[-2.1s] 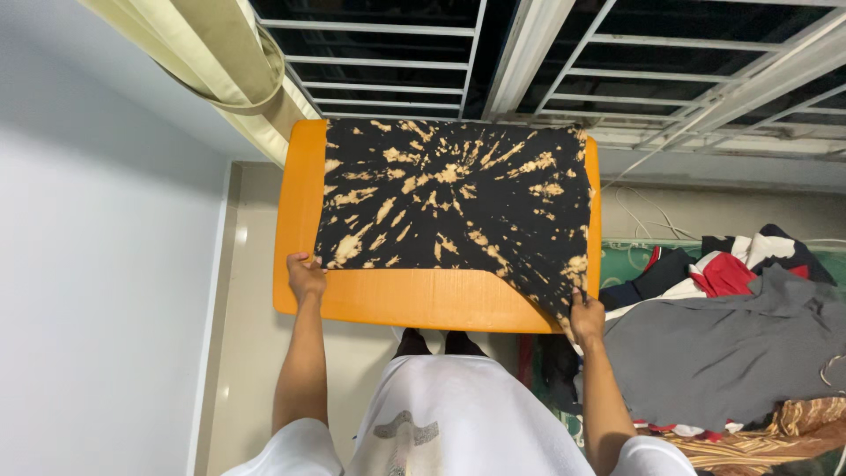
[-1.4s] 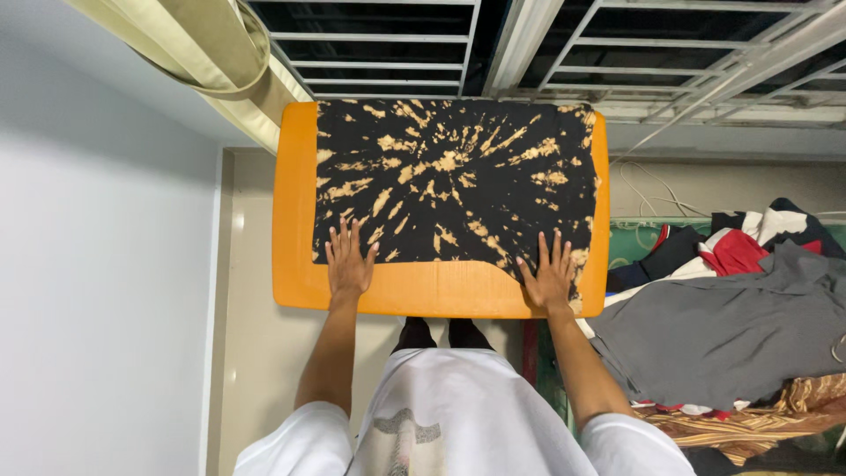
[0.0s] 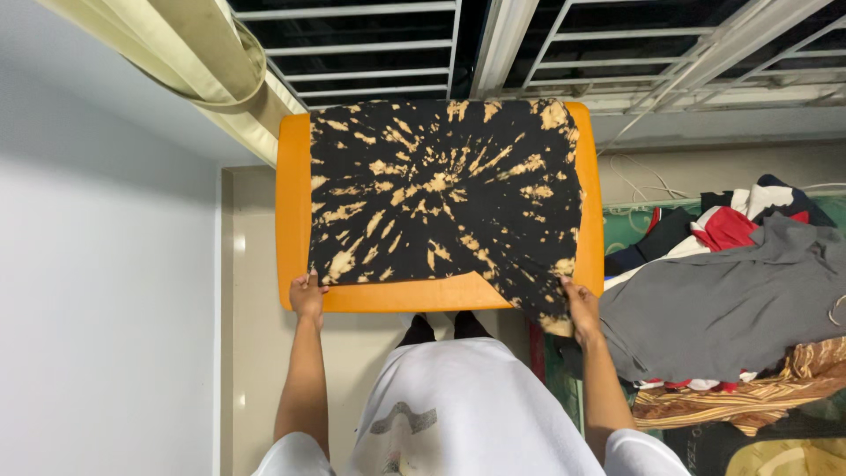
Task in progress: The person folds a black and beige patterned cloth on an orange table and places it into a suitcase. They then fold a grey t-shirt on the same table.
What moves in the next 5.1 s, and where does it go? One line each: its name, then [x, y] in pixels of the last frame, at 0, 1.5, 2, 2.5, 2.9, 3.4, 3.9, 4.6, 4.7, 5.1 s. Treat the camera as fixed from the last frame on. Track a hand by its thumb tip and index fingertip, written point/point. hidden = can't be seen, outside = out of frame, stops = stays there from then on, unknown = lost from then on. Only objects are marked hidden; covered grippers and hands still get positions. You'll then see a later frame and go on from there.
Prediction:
black and beige tie-dye t-shirt: [446, 193] [442, 196] [447, 177] [441, 174] [447, 179] [435, 195] [442, 190] stops
left hand: [315, 269]/[312, 274] [302, 257]/[301, 258] [313, 197]/[310, 197] [324, 182]/[286, 180] [384, 228]/[363, 205] [345, 258]/[316, 241] [336, 269]/[321, 267] [320, 267]/[315, 270] [325, 259]/[309, 260] [378, 245]/[365, 218]
right hand: [564, 279]/[557, 288] [605, 266]/[596, 268] [606, 183]/[598, 187] [599, 157]/[592, 161] [534, 237]/[548, 211] [526, 250]/[544, 219] [453, 243]/[454, 226] [415, 267]/[419, 259] [416, 269]/[421, 260] [456, 261]/[464, 237]

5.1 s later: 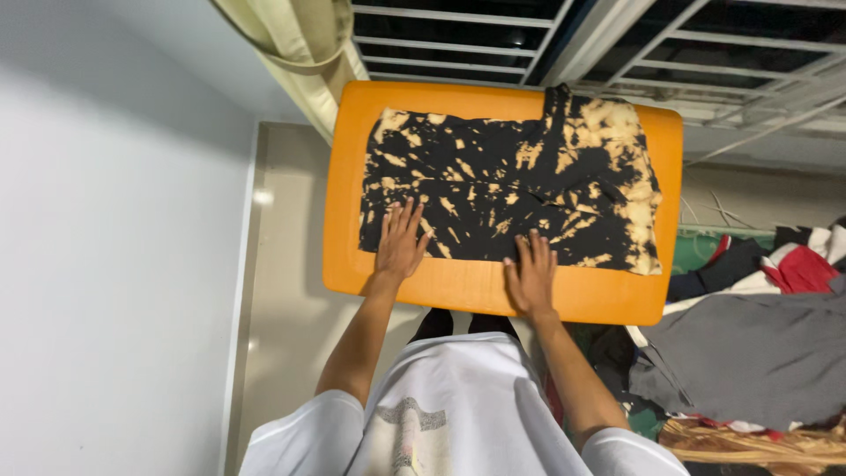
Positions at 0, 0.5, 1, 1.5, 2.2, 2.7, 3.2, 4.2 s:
black and beige tie-dye t-shirt: [509, 189] [502, 187] [517, 173] [524, 177] [521, 170] [524, 172] [513, 183] [515, 183]
left hand: [429, 233]/[419, 202] [415, 227]/[409, 198] [559, 203]/[571, 176] [572, 152]/[567, 151] [574, 143]/[563, 145] [570, 171]/[569, 180] [575, 223]/[566, 188] [564, 196]/[543, 181]
right hand: [508, 261]/[519, 237] [623, 268]/[645, 247] [634, 216]/[652, 188] [646, 164]/[652, 154] [645, 134]/[653, 129] [658, 182]/[648, 187] [626, 228]/[626, 219] [640, 210]/[645, 218]

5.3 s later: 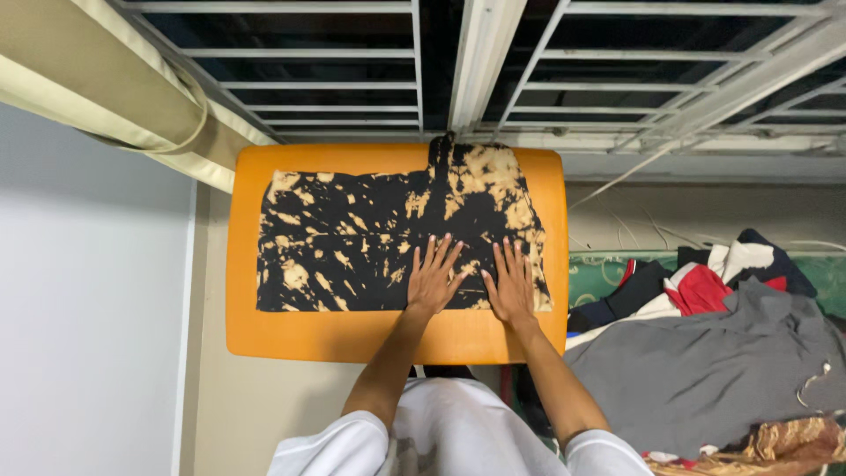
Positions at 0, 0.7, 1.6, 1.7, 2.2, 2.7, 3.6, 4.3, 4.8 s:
black and beige tie-dye t-shirt: [407, 237] [395, 240] [393, 256] [392, 258] [399, 262] [400, 261] [397, 253] [398, 258] [410, 256]
left hand: [466, 272]/[457, 241] [357, 280]/[342, 257] [331, 285]/[315, 262] [329, 277]/[314, 255] [279, 227]/[258, 202] [272, 216]/[262, 205] [283, 290]/[262, 286] [297, 323]/[291, 306] [303, 317]/[291, 313]
right hand: [485, 271]/[500, 243] [479, 282]/[496, 252] [460, 287]/[482, 259] [454, 274]/[472, 247] [444, 249]/[457, 221] [446, 252]/[459, 222] [274, 248]/[258, 208] [307, 246]/[287, 249] [303, 248]/[282, 250]

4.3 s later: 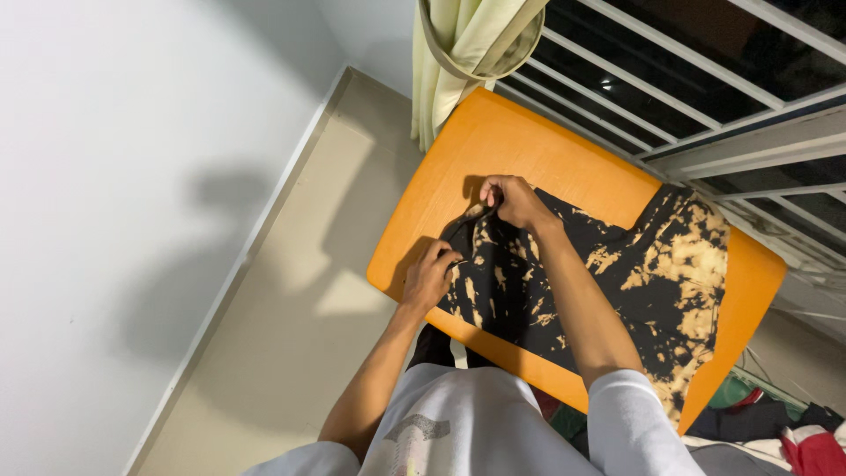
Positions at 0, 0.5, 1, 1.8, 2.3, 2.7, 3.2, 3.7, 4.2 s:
black and beige tie-dye t-shirt: [595, 282] [594, 282] [587, 279] [576, 278] [573, 281] [560, 281] [571, 294] [564, 282] [557, 279]
left hand: [450, 273]/[458, 256] [445, 267]/[433, 254] [433, 255]/[423, 250] [427, 218]/[407, 204] [476, 263]/[478, 232] [488, 256]/[489, 224] [586, 253]/[578, 235] [508, 202]/[514, 174] [477, 166]/[480, 159]
right hand: [504, 212]/[486, 203] [496, 210]/[476, 200] [470, 190]/[464, 180] [474, 266]/[482, 249] [554, 308]/[572, 295] [622, 357]/[654, 350] [656, 314]/[686, 312] [679, 248]/[708, 248] [699, 229]/[708, 234]

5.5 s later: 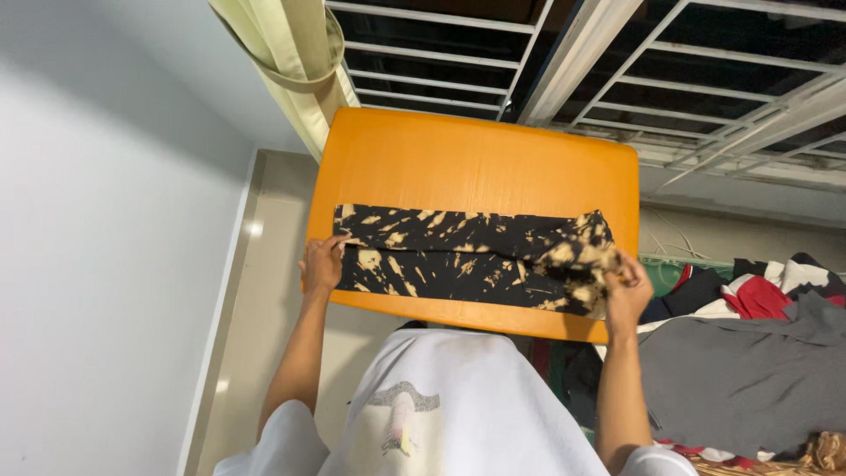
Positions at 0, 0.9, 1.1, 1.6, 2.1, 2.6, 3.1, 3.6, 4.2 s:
left hand: [341, 247]/[346, 238] [338, 239]/[327, 240] [341, 241]/[324, 241] [333, 245]/[316, 244] [340, 243]/[316, 236] [422, 240]/[403, 213] [364, 217]/[360, 216] [393, 236]/[381, 224] [394, 251]/[369, 221]
right hand: [606, 272]/[620, 252] [589, 324]/[586, 312] [596, 296]/[597, 293] [605, 239]/[604, 249] [560, 250]/[573, 239] [486, 262]/[501, 230] [439, 265]/[438, 259] [440, 265]/[441, 251] [451, 262]/[472, 232]

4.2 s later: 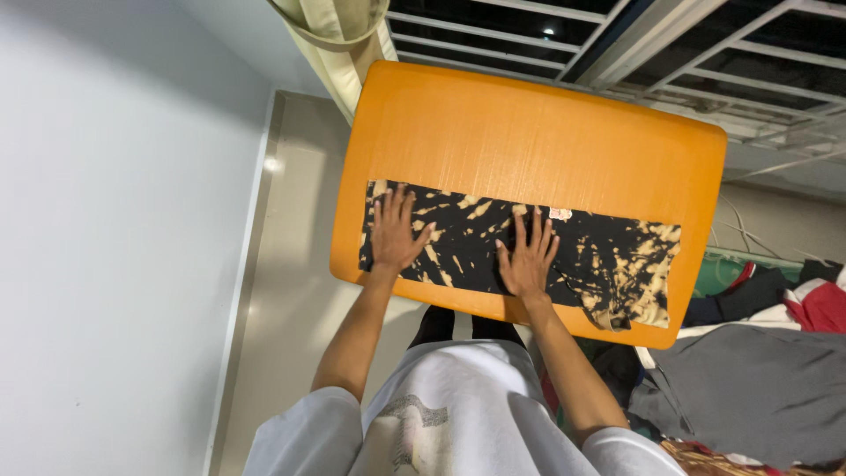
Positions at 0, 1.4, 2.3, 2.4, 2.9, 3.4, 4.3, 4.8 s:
black and beige tie-dye t-shirt: [513, 249] [523, 245] [532, 253] [531, 253] [534, 250] [530, 250] stops
left hand: [433, 225]/[408, 190] [581, 304]/[590, 294] [602, 288]/[585, 273] [604, 282]/[585, 275] [592, 258]/[580, 266] [580, 264]/[575, 262] [577, 242]/[562, 227] [577, 274]/[582, 243]
right hand: [494, 243]/[521, 211] [609, 330]/[618, 317] [644, 290]/[654, 278] [642, 288]/[651, 277] [657, 279]/[650, 285] [670, 268]/[662, 277] [664, 251]/[670, 249] [615, 278]/[637, 248]

